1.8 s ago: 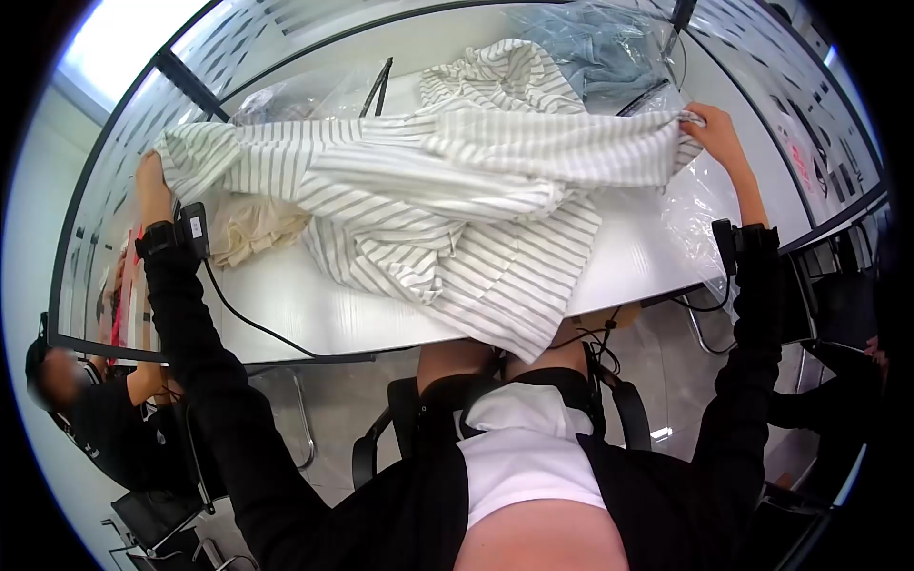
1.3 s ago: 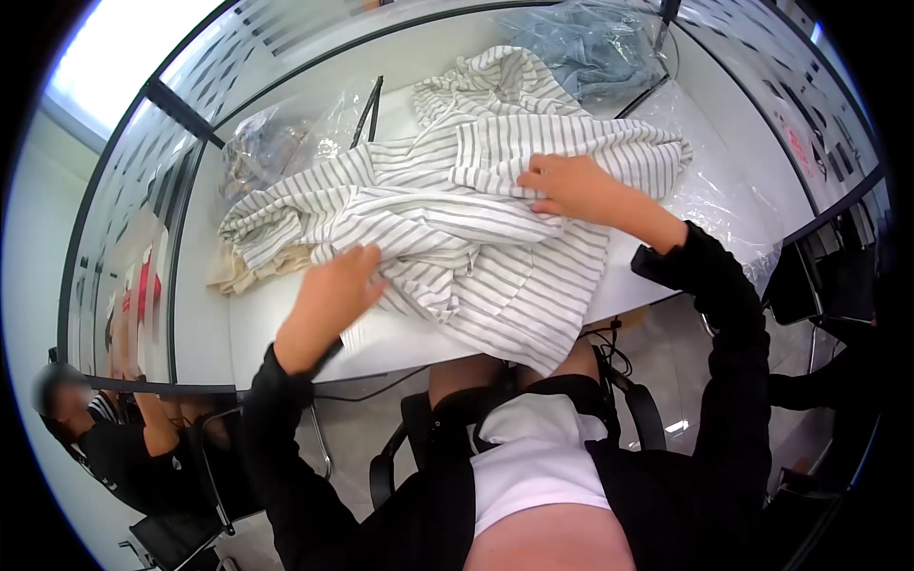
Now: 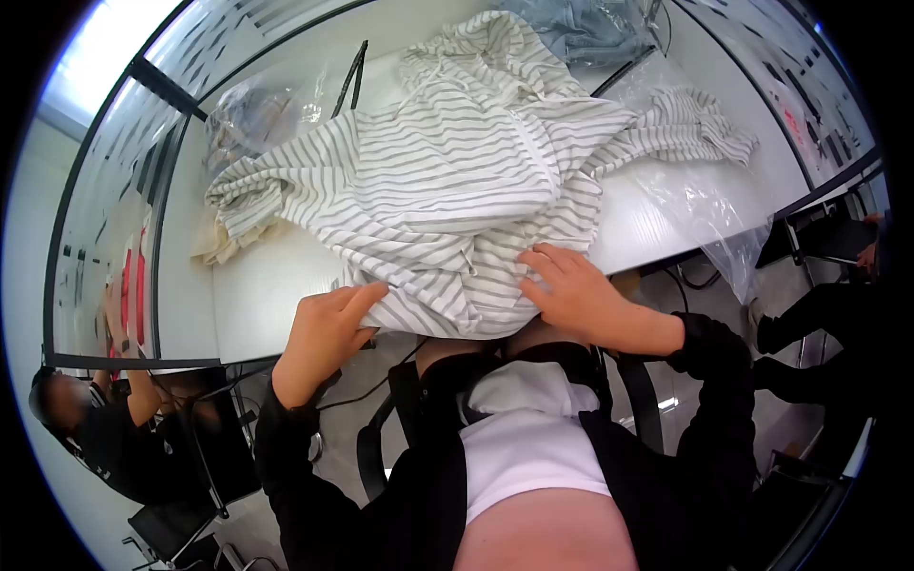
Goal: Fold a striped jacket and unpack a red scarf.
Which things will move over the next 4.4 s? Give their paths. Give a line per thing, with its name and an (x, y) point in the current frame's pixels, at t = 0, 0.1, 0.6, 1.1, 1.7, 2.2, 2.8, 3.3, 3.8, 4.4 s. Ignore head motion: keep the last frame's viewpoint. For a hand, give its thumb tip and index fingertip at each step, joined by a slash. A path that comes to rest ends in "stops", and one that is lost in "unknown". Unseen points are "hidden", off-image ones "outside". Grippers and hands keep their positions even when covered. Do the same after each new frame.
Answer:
white striped hooded jacket: (464, 193) (468, 199) (474, 223) (484, 221) (504, 213) (501, 194) (495, 189) (500, 184) (500, 176) (498, 174)
left hand: (366, 325)/(382, 288) (375, 342)/(395, 295) (302, 304)/(309, 300) (344, 368)/(345, 376) (321, 315)/(313, 327) (395, 192)/(394, 150) (405, 113)/(414, 84) (421, 90)/(398, 72) (420, 80)/(430, 71) (367, 35)/(356, 25)
right hand: (551, 298)/(532, 276) (570, 294)/(561, 284) (641, 268)/(639, 263) (670, 291)/(664, 281) (675, 330)/(675, 319) (605, 177)/(605, 169) (584, 115)/(560, 88) (529, 69)/(506, 59) (552, 31)/(548, 30) (605, 23)/(590, 5)

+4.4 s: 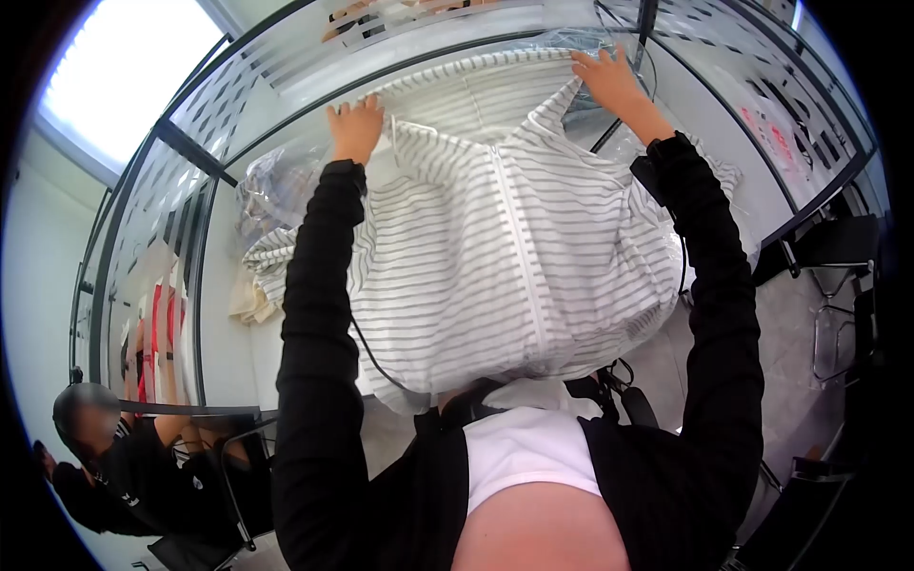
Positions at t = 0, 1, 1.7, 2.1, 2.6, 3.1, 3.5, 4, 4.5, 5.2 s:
white striped hooded jacket: (507, 236) hidden (485, 223) (486, 236) (486, 236) (489, 239) (489, 244) (494, 260) (496, 249) (497, 238)

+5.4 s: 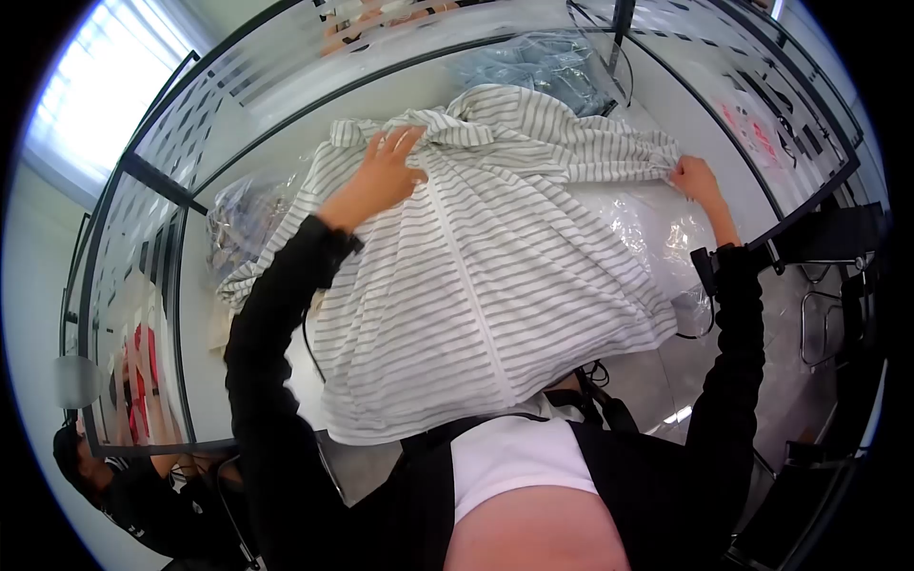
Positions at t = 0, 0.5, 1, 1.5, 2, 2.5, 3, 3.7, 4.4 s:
white striped hooded jacket: (464, 257) (464, 247) (461, 253) (451, 252) (460, 269) (458, 281) (445, 280) stops
empty clear plastic bag: (657, 228) (657, 228) (657, 228) (657, 228) (657, 228) (657, 228) (634, 199) (549, 255) (42, 295)
left hand: (410, 187)/(423, 180) (384, 76)/(381, 69) (380, 55)/(375, 48) (401, 106)/(401, 80) (390, 309)/(410, 270) (338, 423)/(362, 399) (410, 379)/(421, 345) (508, 283)/(491, 167) (87, 229)/(56, 252)
right hand: (669, 175)/(677, 171) (711, 81)/(704, 87) (393, 103)/(410, 102) (372, 210)/(372, 198) (623, 233)/(611, 206) (653, 241)/(666, 215) (672, 224)/(671, 201) (581, 178)/(570, 165) (494, 283)/(480, 270)

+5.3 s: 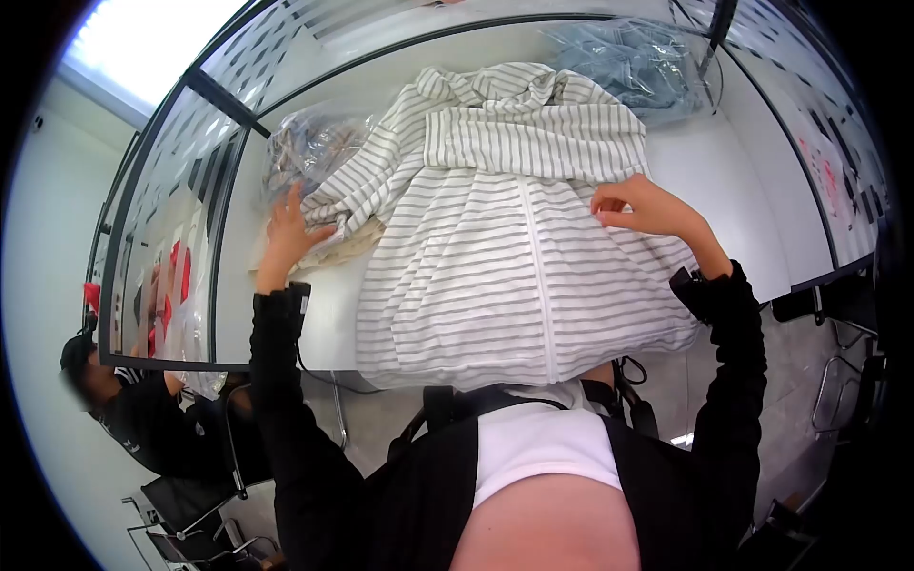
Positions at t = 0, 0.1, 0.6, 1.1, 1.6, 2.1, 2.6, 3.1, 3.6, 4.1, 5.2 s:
white striped hooded jacket: (521, 221) (521, 220) (521, 216) (563, 212) (535, 218) (530, 216) (523, 214) (527, 217) (527, 217) (522, 215) (530, 227)
left hand: (332, 232)/(302, 184) (340, 239)/(315, 199) (175, 172)/(185, 168) outside (609, 55)/(622, 44) (428, 153)/(442, 135) (385, 118)/(377, 116) (429, 298)/(437, 256) (337, 366)/(358, 348) (438, 107)/(448, 104) (399, 183)/(415, 151)
right hand: (603, 219)/(601, 215) (592, 215)/(591, 210) (586, 207)/(579, 210) (611, 188)/(601, 192) (648, 130)/(637, 126) (624, 113)/(638, 115) (632, 119)/(639, 125) (641, 151)/(646, 135) (622, 128)/(626, 116) (542, 108)/(515, 101) (651, 160)/(625, 145)

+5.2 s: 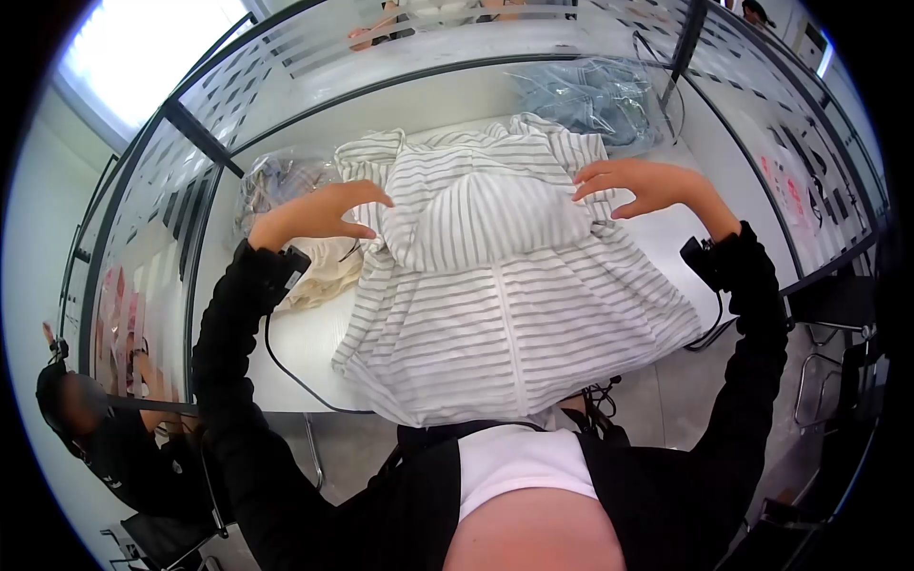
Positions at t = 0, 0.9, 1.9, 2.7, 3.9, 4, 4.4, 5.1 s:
white striped hooded jacket: (497, 271) (497, 272) (505, 210) (549, 205) (487, 227) stops
red scarf in clear zip bag: hidden hidden (395, 130) (395, 130) (248, 159) (296, 170) (324, 164) (298, 145)
left hand: (371, 231)/(386, 200) (408, 179)/(412, 147) (385, 128)/(381, 116) (392, 185)/(394, 151) (298, 204)/(303, 185) (370, 237)/(377, 218) (404, 239)/(402, 191) (308, 146)/(309, 135)
right hand: (612, 200)/(587, 188) (529, 165)/(515, 128) (535, 55)/(518, 37) (559, 143)/(542, 120) (549, 151)/(537, 128) (549, 153)/(538, 129) (556, 160)/(545, 134) (559, 168)/(547, 142)

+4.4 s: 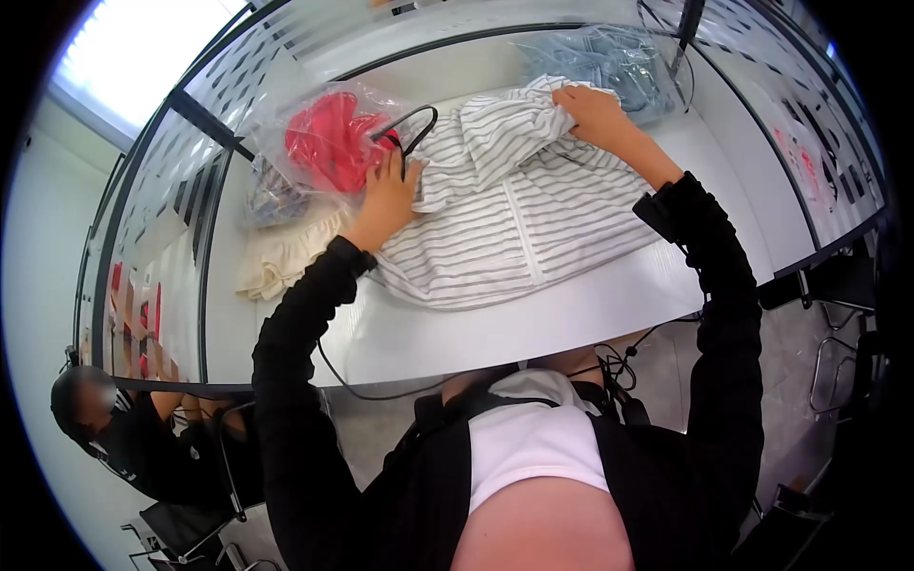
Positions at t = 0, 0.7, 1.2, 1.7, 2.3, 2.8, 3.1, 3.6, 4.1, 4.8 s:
white striped hooded jacket: (511, 196) (506, 194) (500, 198) (512, 194) (503, 226) (502, 227) (501, 227) (540, 207) (567, 215) (511, 232)
red scarf in clear zip bag: (336, 140) (309, 122) (249, 177) stops
left hand: (420, 210)/(415, 162) (319, 122)/(320, 111) (241, 229)/(239, 223) (402, 195)/(409, 176) (368, 298)/(363, 276) (384, 260)/(385, 255) (334, 256)/(344, 248) (489, 188)/(476, 160) (503, 220)/(471, 211) (486, 221)/(505, 218)
right hand: (570, 126)/(557, 100) (573, 134)/(559, 108) (573, 133)/(560, 109) (571, 120)/(569, 97) (625, 280)/(605, 248) (608, 198)/(612, 166) (611, 161)/(614, 156) (643, 178)/(646, 173) (640, 198)/(648, 194) (517, 300)/(495, 255)

